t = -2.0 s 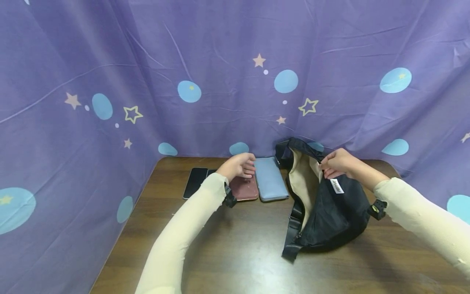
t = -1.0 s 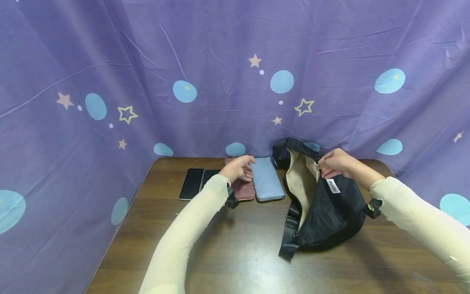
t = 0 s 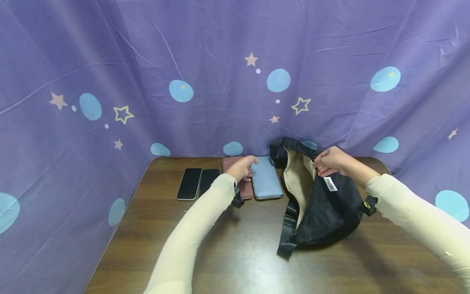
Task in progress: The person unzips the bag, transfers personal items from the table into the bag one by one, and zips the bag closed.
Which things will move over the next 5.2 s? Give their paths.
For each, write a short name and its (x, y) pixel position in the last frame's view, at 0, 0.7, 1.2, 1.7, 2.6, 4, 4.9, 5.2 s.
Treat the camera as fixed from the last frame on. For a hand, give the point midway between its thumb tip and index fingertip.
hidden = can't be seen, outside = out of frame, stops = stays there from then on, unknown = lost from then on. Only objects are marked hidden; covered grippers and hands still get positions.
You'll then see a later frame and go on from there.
left hand: (248, 165) (259, 164) (255, 171) (255, 174) (255, 158) (255, 171) (249, 171) (251, 170)

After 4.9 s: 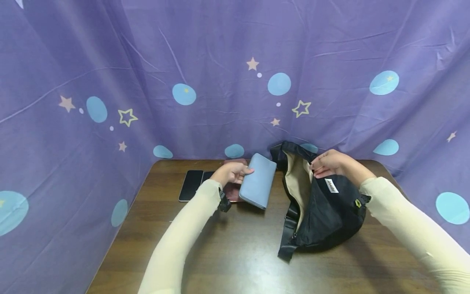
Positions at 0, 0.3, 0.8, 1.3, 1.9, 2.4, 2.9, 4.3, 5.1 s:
light blue wallet: (258, 180) (262, 181) (266, 181) (274, 183) (276, 184) (291, 188) (280, 190) (295, 186) hidden
left hand: (250, 173) (252, 172) (256, 172) (260, 175) (264, 176) (278, 180) (268, 183) (288, 184) unknown

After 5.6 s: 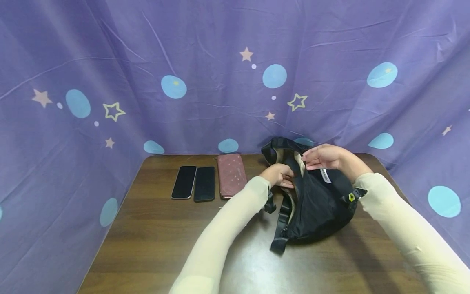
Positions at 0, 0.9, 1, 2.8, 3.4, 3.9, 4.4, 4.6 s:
black bag with beige lining: (317, 194) (316, 194) (317, 194) (306, 193) stops
left hand: (288, 176) (287, 177) (286, 178) (278, 176) (247, 159) (231, 159) unknown

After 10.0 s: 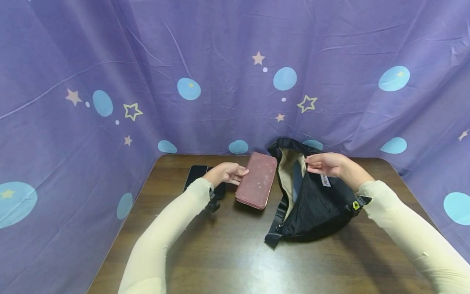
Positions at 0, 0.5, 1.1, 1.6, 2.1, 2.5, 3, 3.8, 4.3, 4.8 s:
dusty pink wallet: (256, 180) (265, 184) (270, 186) (274, 184) (277, 185) (281, 186) (283, 186) (284, 183) stops
left hand: (245, 172) (253, 175) (259, 176) (261, 174) (267, 176) (270, 177) (274, 179) (273, 178) (277, 177) (278, 180)

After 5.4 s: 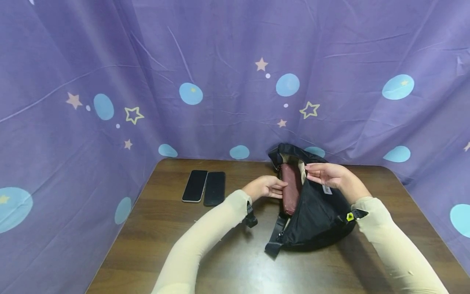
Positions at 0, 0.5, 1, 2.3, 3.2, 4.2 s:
dusty pink wallet: (291, 189) (294, 188) (295, 189) hidden (301, 193) (300, 190)

